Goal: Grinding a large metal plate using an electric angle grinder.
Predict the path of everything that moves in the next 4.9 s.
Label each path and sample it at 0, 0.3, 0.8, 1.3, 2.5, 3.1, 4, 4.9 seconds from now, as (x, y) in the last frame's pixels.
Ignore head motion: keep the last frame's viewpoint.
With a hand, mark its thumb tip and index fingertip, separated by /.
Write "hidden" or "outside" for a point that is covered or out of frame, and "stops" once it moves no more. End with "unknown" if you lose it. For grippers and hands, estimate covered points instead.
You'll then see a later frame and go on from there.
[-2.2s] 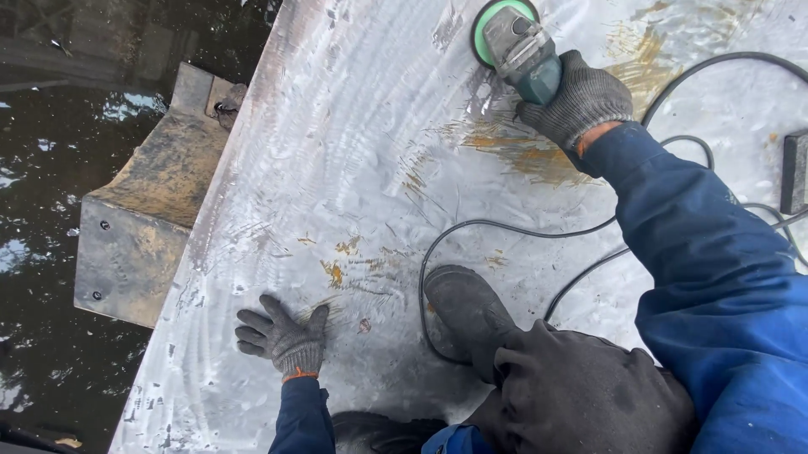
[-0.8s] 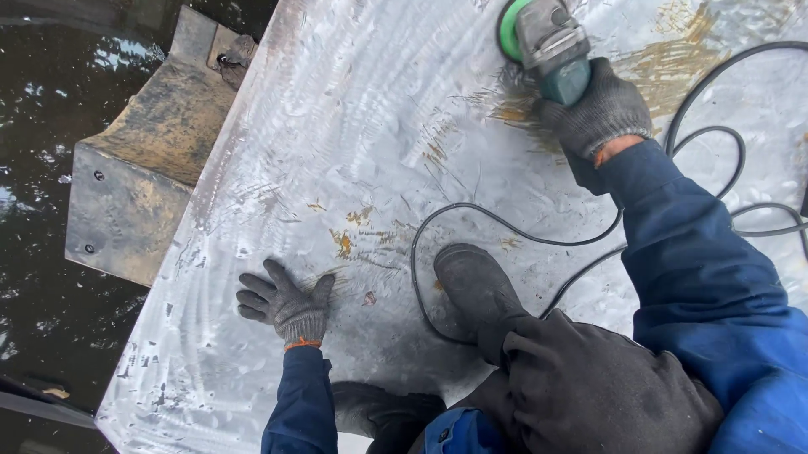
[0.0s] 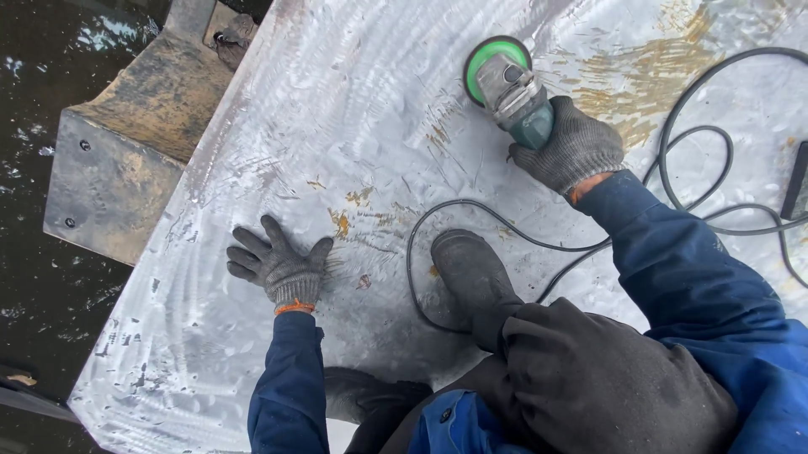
angle grinder with green disc: (510, 93) (560, 70) (534, 84) (467, 132) (540, 54) (562, 22) (481, 149) (506, 144)
left hand: (330, 243)/(261, 218) (334, 242)/(265, 216) (333, 238)/(265, 211) (331, 235)/(263, 208) (331, 233)/(265, 206) (331, 235)/(266, 208) (324, 237)/(261, 210) (412, 292)/(390, 264)
right hand: (514, 150)/(555, 106) (536, 127)/(585, 94) (529, 151)/(575, 111) (484, 177)/(520, 132) (519, 128)/(563, 86) (532, 91)/(583, 57) (494, 198)/(530, 156) (495, 201)/(533, 157)

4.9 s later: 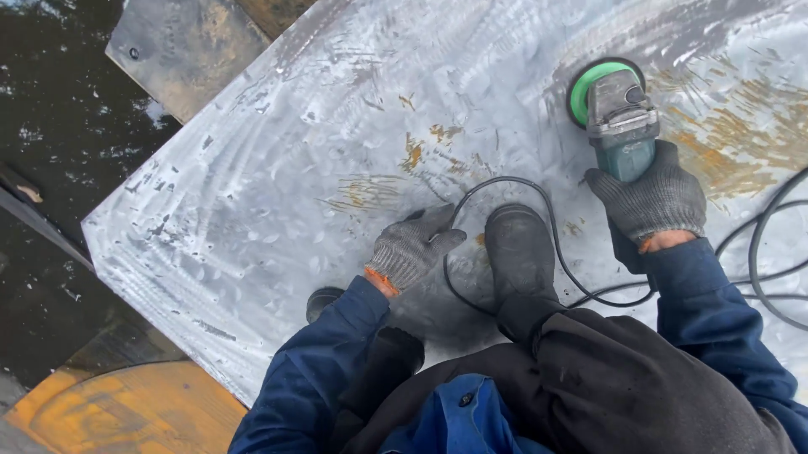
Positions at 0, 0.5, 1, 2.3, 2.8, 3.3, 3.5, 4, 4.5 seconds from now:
angle grinder with green disc: (619, 122) (440, 137) (323, 163) (336, 204) (275, 237) (445, 129) (307, 194) (429, 117) (288, 184)
left hand: (455, 238)/(440, 203) (412, 277)/(420, 255) (325, 191)/(368, 181) (365, 224)/(369, 212) (310, 238)/(316, 230) (461, 176)/(460, 166) (339, 217)/(343, 207) (444, 167)/(436, 152) (321, 202)/(322, 194)
right hand: (578, 179)/(638, 148) (453, 189)/(488, 135) (351, 221)/(340, 148) (367, 275)/(385, 224) (320, 287)/(327, 230) (427, 215)/(449, 194) (331, 266)/(350, 213) (407, 210)/(424, 189) (322, 255)/(339, 203)

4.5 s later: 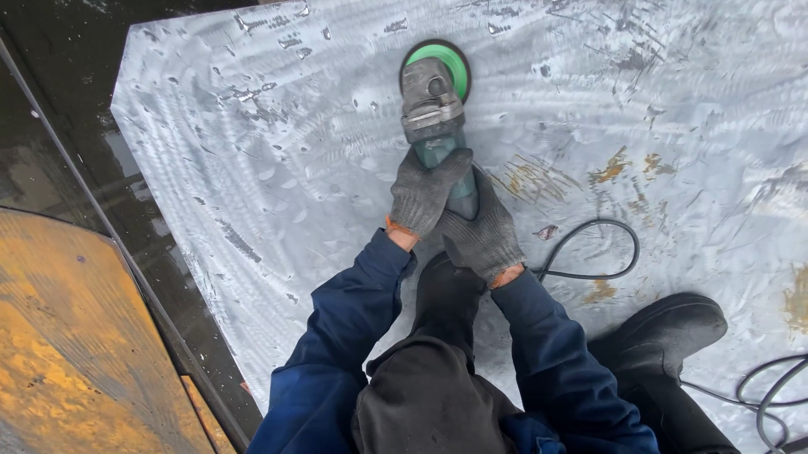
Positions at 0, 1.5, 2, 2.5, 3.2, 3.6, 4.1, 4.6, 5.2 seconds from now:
angle grinder with green disc: (434, 120) (455, 115) (462, 130) (454, 125) (554, 110) (545, 115) (704, 137) (418, 123) (567, 102)
left hand: (470, 162)/(457, 149) (489, 157)/(467, 141) (495, 172)/(478, 149) (485, 173)/(472, 152) (581, 166)/(555, 147) (573, 165)/(547, 146) (698, 198)/(656, 172) (465, 153)/(446, 142) (592, 157)/(563, 140)
right hand: (437, 219)/(476, 169) (449, 220)/(477, 177) (450, 230)/(482, 186) (449, 233)/(478, 190) (514, 213)/(544, 186) (513, 215)/(547, 183) (619, 217)/(623, 206) (448, 219)/(478, 166) (530, 202)/(567, 173)

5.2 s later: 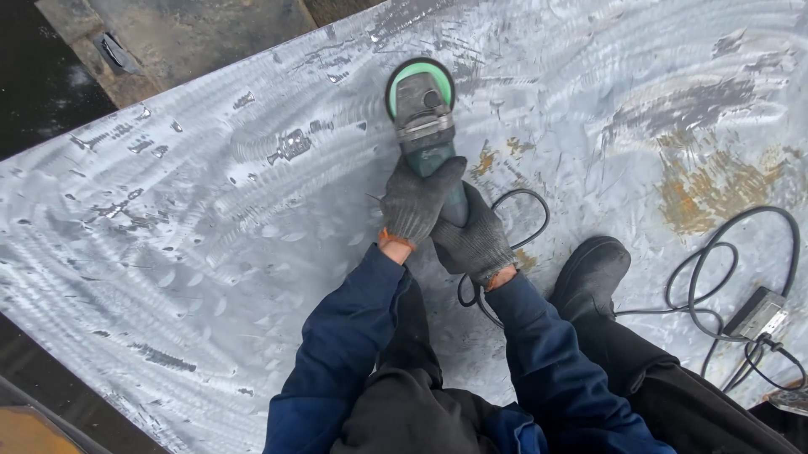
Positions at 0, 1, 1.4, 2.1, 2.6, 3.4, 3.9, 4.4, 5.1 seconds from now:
angle grinder with green disc: (425, 127) (311, 150) (578, 98) (535, 64) (360, 122) (316, 148) (486, 122) (419, 165) (400, 169)
left hand: (463, 168)/(438, 158) (362, 165)/(347, 161) (579, 144)/(536, 138) (539, 123)/(518, 111) (412, 147)/(392, 140) (367, 170)/(355, 163) (507, 166)/(482, 155) (452, 199)/(439, 189) (432, 198)/(419, 190)
right hand: (429, 223)/(452, 185) (369, 235)/(391, 172) (539, 182)/(544, 176) (509, 158)/(525, 150) (403, 215)/(429, 164) (372, 234)/(396, 175) (455, 212)/(487, 190) (430, 255)/(461, 211) (420, 259)/(450, 208)

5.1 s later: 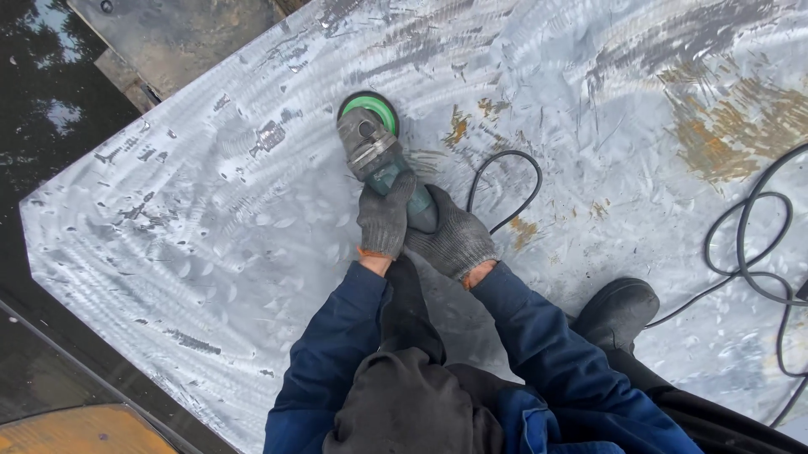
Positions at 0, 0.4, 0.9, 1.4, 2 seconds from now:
angle grinder with green disc: (376, 153) (472, 111) (454, 106) (510, 117) (426, 158)
left hand: (411, 176)/(404, 171) (507, 152)/(493, 144) (480, 144)/(466, 136) (532, 159)/(515, 149) (458, 194)/(447, 182)
right hand: (403, 236)/(433, 185) (466, 202)/(503, 168) (446, 199)/(479, 162) (490, 205)/(528, 175) (442, 243)/(471, 198)

